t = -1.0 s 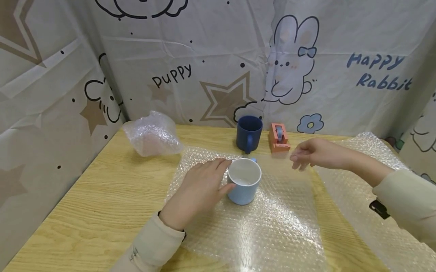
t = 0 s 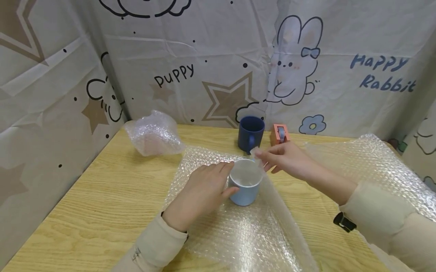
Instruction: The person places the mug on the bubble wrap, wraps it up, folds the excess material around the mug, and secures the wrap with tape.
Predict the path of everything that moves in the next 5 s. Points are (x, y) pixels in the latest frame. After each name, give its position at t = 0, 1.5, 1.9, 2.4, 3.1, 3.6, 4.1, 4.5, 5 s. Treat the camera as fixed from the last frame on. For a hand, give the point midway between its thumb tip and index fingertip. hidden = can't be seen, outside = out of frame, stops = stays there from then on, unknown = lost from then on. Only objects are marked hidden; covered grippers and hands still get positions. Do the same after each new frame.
bubble wrap sheet: (244, 216) (230, 214) (230, 214) (230, 214) (232, 214) (239, 218) stops
left hand: (231, 174) (184, 164) (184, 160) (188, 158) (206, 156) (231, 175) (235, 179) stops
right hand: (250, 158) (249, 184) stops

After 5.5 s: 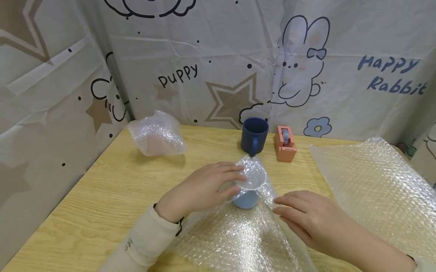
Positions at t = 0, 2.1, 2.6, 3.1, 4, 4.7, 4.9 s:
bubble wrap sheet: (242, 219) (242, 219) (241, 217) (232, 213) (232, 203) stops
right hand: (269, 211) outside (283, 258) (267, 201) (245, 156) (246, 165) (245, 165)

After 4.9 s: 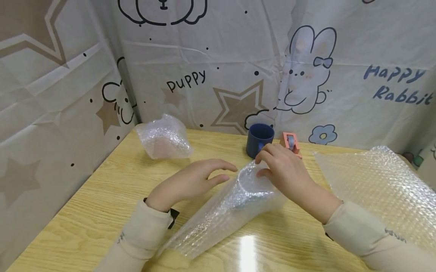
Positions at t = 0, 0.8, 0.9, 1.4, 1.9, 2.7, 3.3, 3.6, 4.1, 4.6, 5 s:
bubble wrap sheet: (235, 208) (233, 208) (233, 208) (234, 208) (232, 209) (231, 209) (233, 209) (234, 208) (244, 206) (250, 199) (252, 195)
left hand: (228, 173) (216, 171) (214, 178) (200, 249) (173, 251) (174, 227) (191, 219) (204, 208) (233, 182) (254, 162) (255, 161)
right hand: (251, 169) (248, 195) (248, 197) (248, 199) (247, 199) (247, 200) (247, 199) (247, 200) (247, 200) (250, 203) (250, 202)

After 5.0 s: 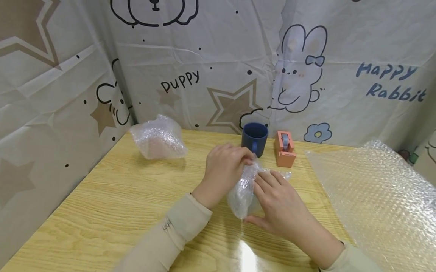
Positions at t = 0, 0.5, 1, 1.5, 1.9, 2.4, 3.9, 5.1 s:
bubble wrap sheet: (245, 193) (246, 195) (247, 194) (250, 192) (253, 191) (258, 191) (259, 189) hidden
left hand: (248, 160) (246, 167) (243, 181) stops
right hand: (243, 201) (244, 202) (243, 200) (250, 193) (253, 193) (274, 157) (281, 149) (282, 160)

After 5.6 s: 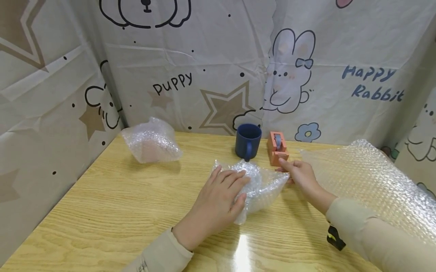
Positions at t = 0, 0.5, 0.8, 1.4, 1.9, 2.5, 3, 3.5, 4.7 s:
strip of clear tape: hidden hidden hidden hidden hidden hidden (279, 151) (250, 151) (251, 166)
right hand: (272, 164) (271, 167) (270, 166) (271, 167) (272, 167) (270, 169) (268, 154) (248, 152) (253, 163)

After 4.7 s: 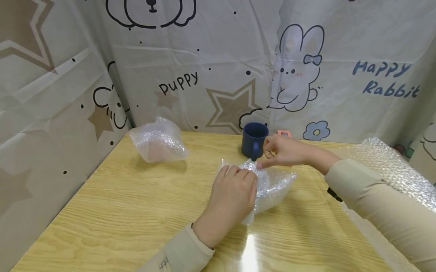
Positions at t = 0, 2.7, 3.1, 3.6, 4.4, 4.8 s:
light blue mug: (260, 190) (260, 190) (260, 190) (261, 186) (247, 182) (221, 155)
bubble wrap sheet: (264, 190) (263, 190) (263, 191) (265, 187) (251, 183) (222, 152)
left hand: (248, 178) (248, 176) (249, 174) (258, 176) (240, 171) (217, 149)

